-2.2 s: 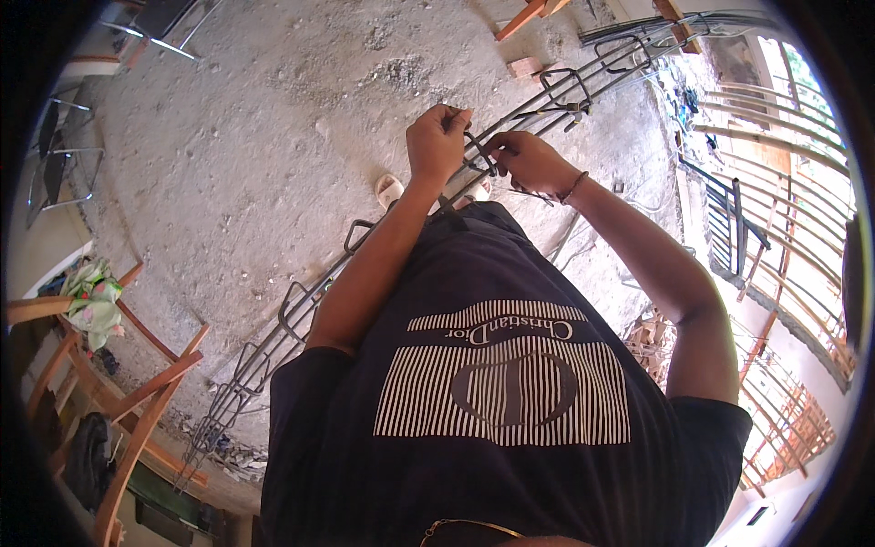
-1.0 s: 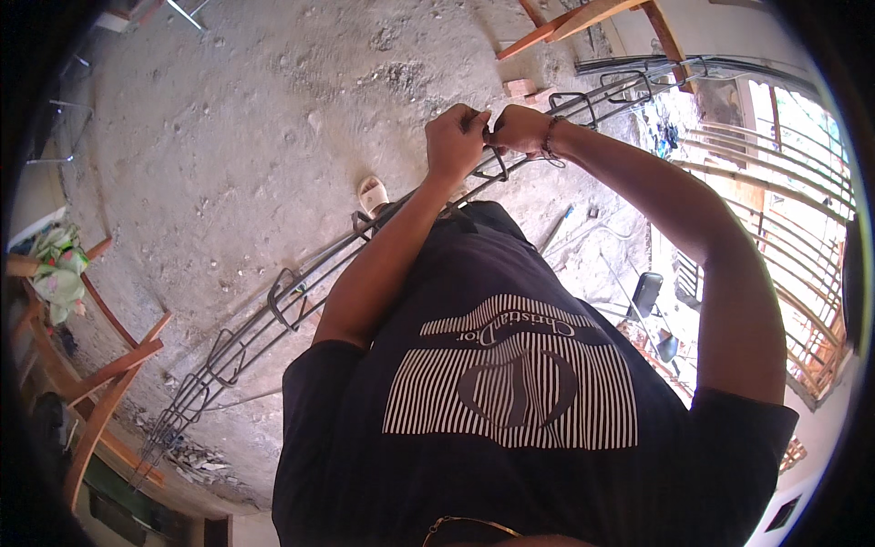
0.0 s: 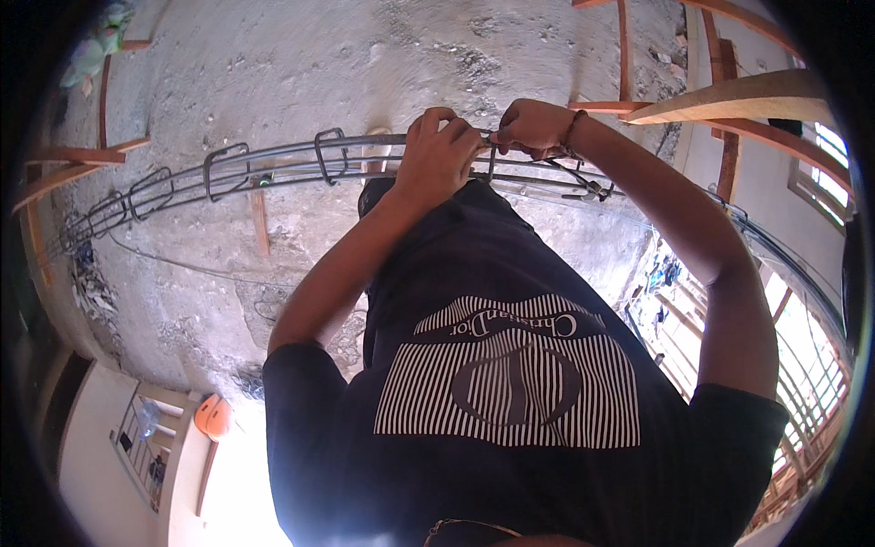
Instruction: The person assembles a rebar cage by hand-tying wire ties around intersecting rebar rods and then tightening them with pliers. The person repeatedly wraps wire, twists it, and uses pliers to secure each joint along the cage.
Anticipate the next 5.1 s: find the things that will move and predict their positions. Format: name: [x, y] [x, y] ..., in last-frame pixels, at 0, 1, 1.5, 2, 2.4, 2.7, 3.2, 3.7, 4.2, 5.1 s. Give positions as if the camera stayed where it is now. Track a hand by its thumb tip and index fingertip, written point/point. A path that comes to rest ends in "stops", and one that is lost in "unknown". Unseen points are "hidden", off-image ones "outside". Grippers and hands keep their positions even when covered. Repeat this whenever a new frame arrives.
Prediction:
thin tie wire: [488, 138] [481, 139] [484, 136] [482, 135] [497, 144] [506, 142] [493, 131] [487, 114] [491, 119] [507, 105]
left hand: [474, 153]/[475, 141] [483, 154]/[472, 125] [475, 139]/[475, 119] [470, 137]/[474, 120] [491, 155]/[488, 131] [497, 157]/[490, 135] [499, 152]/[488, 140] [491, 146]/[477, 137] [492, 147]/[480, 140] [491, 126]/[473, 106]
right hand: [496, 141]/[505, 154] [488, 141]/[494, 151] [483, 142]/[498, 141] [486, 137]/[494, 136] [496, 149]/[503, 148] [518, 145]/[521, 139] [508, 118]/[497, 106] [495, 100]/[497, 94] [510, 116]/[509, 114] [521, 65]/[508, 64]

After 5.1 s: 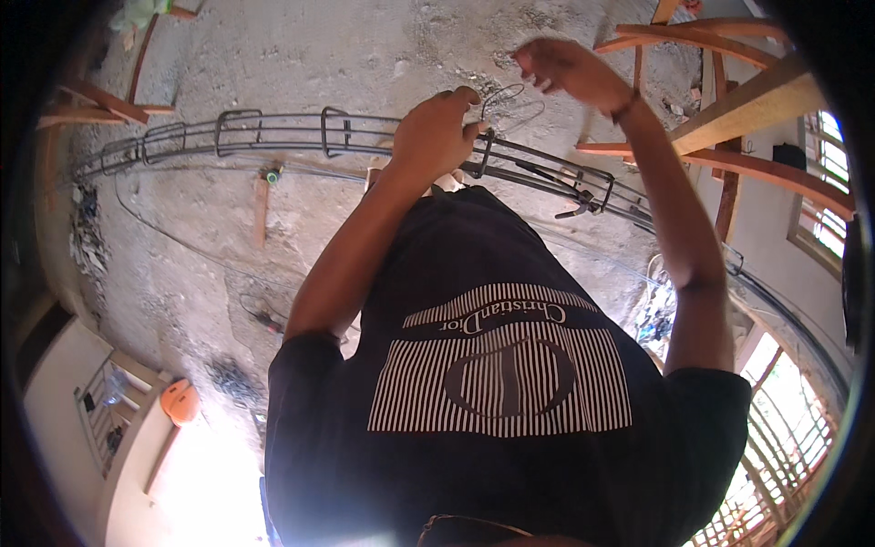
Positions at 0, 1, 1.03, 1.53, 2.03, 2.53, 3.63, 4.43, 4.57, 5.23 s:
pincer pliers with black and yellow handles: [562, 189] [562, 189] [562, 189] [562, 189] [562, 189] [562, 189] [521, 89] [501, 70] stops
thin tie wire: [503, 104] [474, 155] [474, 155] [474, 155] [474, 155] [474, 155] [474, 155] [477, 109] stops
left hand: [487, 124]/[473, 104] [418, 82]/[401, 76] [411, 74]/[393, 69] [468, 26]/[450, 23] [404, 202]/[406, 200] [371, 229]/[370, 227] [493, 171]/[476, 156] [492, 145]/[480, 137] stops
right hand: [520, 68]/[510, 69] [485, 53]/[496, 71] [502, 42]/[505, 61] [632, 216]/[633, 214] [572, 192]/[577, 193] [569, 189]/[578, 197] [556, 66]/[537, 73] [510, 63]/[494, 59] [505, 66]/[486, 63] [514, 58]/[494, 58]

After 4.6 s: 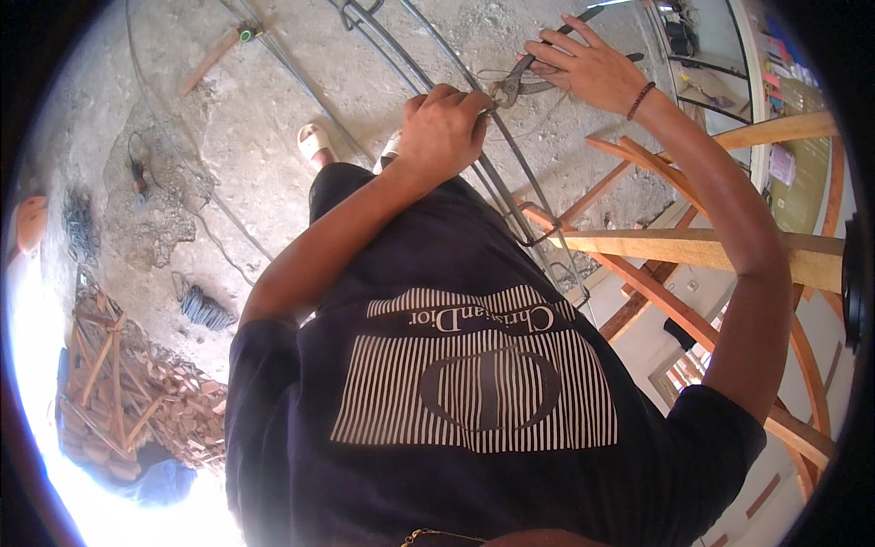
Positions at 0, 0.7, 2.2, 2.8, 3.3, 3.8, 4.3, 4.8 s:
pincer pliers with black and yellow handles: [541, 72] [543, 74] [569, 85] [558, 110] [563, 111] [567, 104] [570, 90] [572, 94]
thin tie wire: [494, 82] [496, 83] [493, 74] [498, 97] [509, 96] [505, 94] [491, 88] [503, 86]
right hand: [548, 75]/[533, 61] [557, 77]/[540, 65] [591, 116]/[602, 96] [583, 144]/[582, 129] [584, 136]/[571, 96] [585, 110]/[612, 112] [607, 102]/[580, 61] [599, 106]/[617, 88]

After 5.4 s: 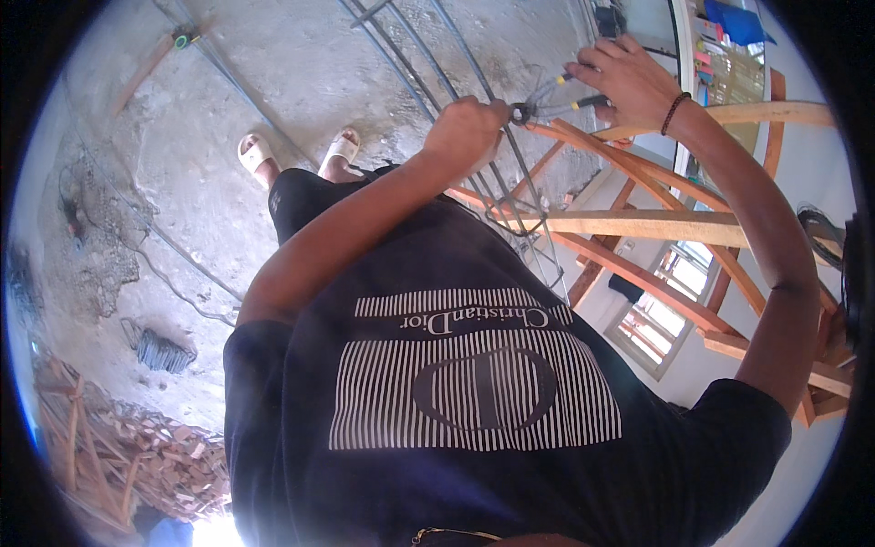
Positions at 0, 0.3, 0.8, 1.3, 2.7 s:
pincer pliers with black and yellow handles: [563, 94] [565, 122] [572, 70] [579, 70] outside
thin tie wire: [517, 107] [514, 113] [523, 45] outside hidden
left hand: [494, 131]/[494, 121] [496, 137]/[495, 120] [514, 103]/[496, 90] [595, 59]/[560, 25] unknown
right hand: [601, 105]/[570, 66] [590, 130]/[602, 132] [608, 100]/[607, 78] [550, 119]/[575, 126] outside

